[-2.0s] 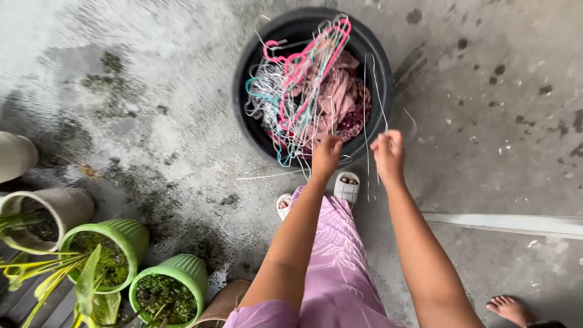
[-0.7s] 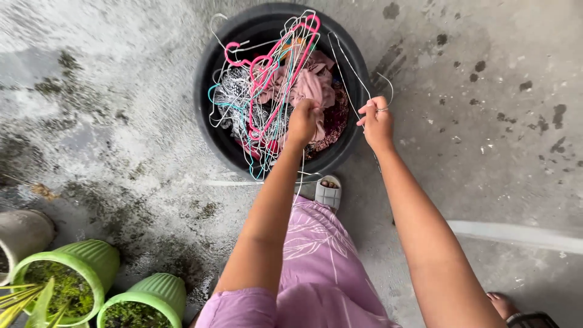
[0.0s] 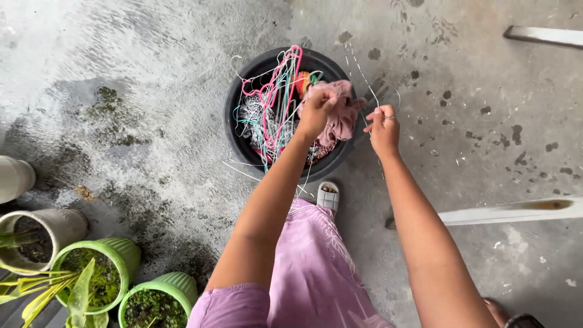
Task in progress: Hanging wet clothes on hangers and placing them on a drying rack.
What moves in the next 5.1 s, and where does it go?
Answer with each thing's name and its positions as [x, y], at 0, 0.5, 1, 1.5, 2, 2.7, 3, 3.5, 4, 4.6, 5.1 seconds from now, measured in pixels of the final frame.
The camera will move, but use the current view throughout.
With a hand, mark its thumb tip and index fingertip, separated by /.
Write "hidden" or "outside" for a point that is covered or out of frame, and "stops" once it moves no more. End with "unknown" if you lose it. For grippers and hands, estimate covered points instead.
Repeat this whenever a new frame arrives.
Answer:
dusty pink long-sleeved shirt: [335, 111] [329, 85] [335, 117] [313, 101] [312, 108] [338, 182] [318, 202] [275, 240] [246, 156] [280, 125] [313, 146]
thin silver wire hanger: [372, 108] [382, 112] [389, 100] [418, 65] [504, 33] [427, 72] [431, 25] [439, 45] [318, 101] [463, 1] [505, 13]
left hand: [335, 100]/[336, 99] [335, 74]/[337, 72] [318, 70]/[320, 75] [264, 40]/[268, 34] [204, 46]/[204, 45] [299, 88]/[288, 72] [347, 87]/[311, 62] [282, 3]/[322, 24] unknown
right hand: [379, 109]/[375, 113] [392, 96]/[387, 98] [366, 112]/[397, 106] [389, 69]/[428, 71] [454, 19]/[536, 20] outside [339, 23]/[433, 26] [374, 55]/[451, 45] [293, 116]/[325, 123] [451, 3]/[482, 16] outside/[526, 4]

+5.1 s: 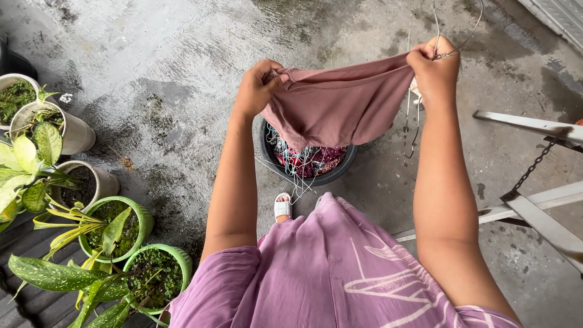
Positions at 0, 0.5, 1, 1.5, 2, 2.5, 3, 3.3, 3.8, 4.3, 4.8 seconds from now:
dusty pink long-sleeved shirt: [337, 105] [340, 112] [333, 100] [332, 102] [311, 107] [305, 104] [314, 108] [312, 105] [327, 86] [351, 84] [357, 100]
thin silver wire hanger: [424, 66] [419, 61] [426, 68] [411, 80] [414, 77] [454, 62] [388, 71] [366, 90] [388, 74] [386, 64] [390, 65]
left hand: [287, 76]/[284, 76] [303, 86]/[295, 81] [293, 51]/[293, 61] [305, 39]/[306, 50] [320, 45]/[321, 54] [318, 47]/[316, 58] [323, 42]/[319, 58] [306, 36]/[313, 44] [275, 29]/[284, 33] [287, 36]/[265, 61] [308, 47]/[313, 50]
right hand: [415, 59]/[430, 62] [409, 65]/[426, 63] [411, 70]/[437, 68] [391, 85]/[418, 84] [432, 60]/[412, 79] [518, 48]/[478, 74] [401, 72]/[391, 94] [370, 89]/[369, 105] [386, 62]/[402, 87] [384, 57]/[411, 81] [389, 57]/[418, 76]

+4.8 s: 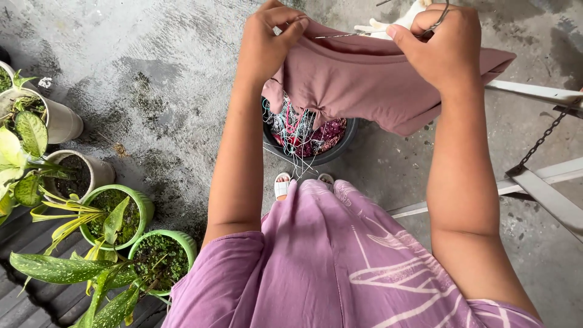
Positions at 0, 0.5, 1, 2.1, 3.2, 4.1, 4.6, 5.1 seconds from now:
dusty pink long-sleeved shirt: [360, 80] [350, 91] [337, 94] [338, 78] [337, 80] [340, 82] [349, 83] [353, 77]
thin silver wire hanger: [396, 38] [368, 43] [375, 60] [351, 28] [353, 22] [349, 27] [382, 10] [398, 8]
left hand: [304, 21]/[309, 24] [327, 38]/[332, 39] [293, 57]/[294, 59] [274, 24]/[275, 23] [268, 22]/[270, 25] [276, 34]/[272, 35] [266, 25]/[263, 23] [274, 2]/outside
right hand: [395, 29]/[427, 50] [363, 40]/[384, 59] [393, 40]/[387, 55] [431, 40]/[440, 31] [432, 19]/[442, 19] [427, 29]/[432, 30] [466, 25]/[473, 21] [480, 40]/[499, 26]

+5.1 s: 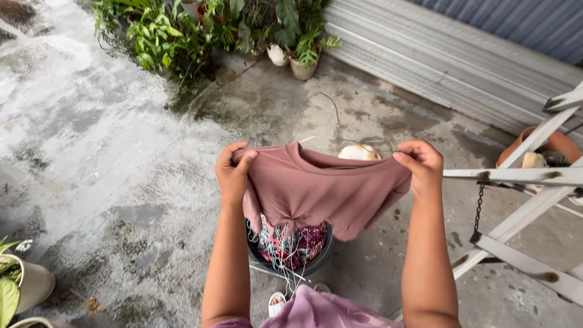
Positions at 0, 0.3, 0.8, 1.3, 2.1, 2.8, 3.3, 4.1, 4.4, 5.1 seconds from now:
dusty pink long-sleeved shirt: [319, 190] [320, 192] [328, 180] [376, 131] [403, 78] [391, 17] outside outside outside outside
thin silver wire hanger: [335, 144] [337, 149] [349, 142] [383, 96] [410, 52] outside outside outside outside outside
left hand: [254, 152]/[246, 143] [244, 150]/[248, 150] [262, 131]/[265, 133] [308, 92]/[310, 93] [339, 44]/[340, 44] outside outside outside outside outside
right hand: [392, 153]/[400, 144] [395, 159]/[405, 153] [404, 158]/[407, 154] [438, 107]/[440, 97] [463, 61]/[467, 53] outside outside outside outside outside

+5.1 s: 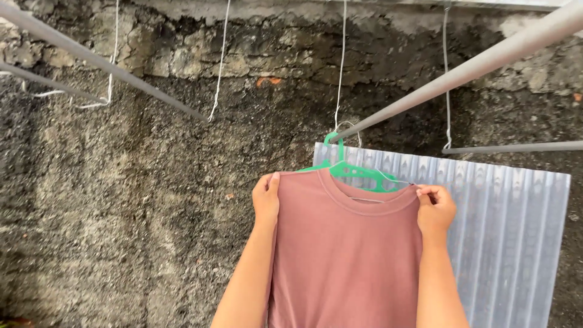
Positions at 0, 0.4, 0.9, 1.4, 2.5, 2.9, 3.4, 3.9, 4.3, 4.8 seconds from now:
dusty pink long-sleeved shirt: [346, 255] [341, 276] [343, 273] [352, 285] [344, 314] [336, 321] [346, 319] [345, 315] [341, 326] outside
left hand: [276, 175]/[280, 174] [278, 208]/[273, 201] [253, 276]/[251, 277] outside outside outside outside outside outside outside
right hand: [419, 193]/[420, 195] [411, 210]/[425, 202] [433, 283]/[439, 282] outside/[450, 324] outside outside outside outside outside outside

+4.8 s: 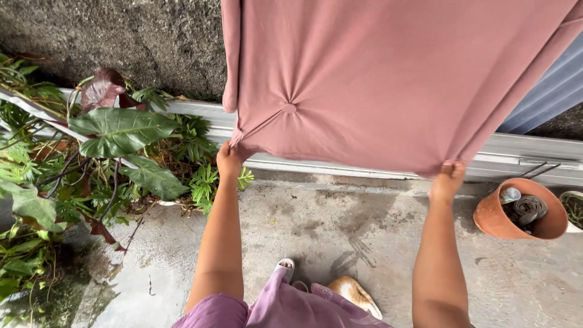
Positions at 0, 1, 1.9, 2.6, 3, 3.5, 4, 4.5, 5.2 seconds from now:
dusty pink long-sleeved shirt: [373, 82] [376, 87] [324, 100] [324, 100] [324, 100] hidden hidden hidden hidden
left hand: [232, 145]/[237, 141] [274, 151]/[257, 130] [241, 150]/[240, 137] [177, 230]/[165, 220] outside outside outside outside outside
right hand: [449, 159]/[451, 159] [433, 179]/[444, 176] [368, 165]/[374, 160] [276, 161]/[278, 152] [175, 256]/[165, 239] outside outside outside outside

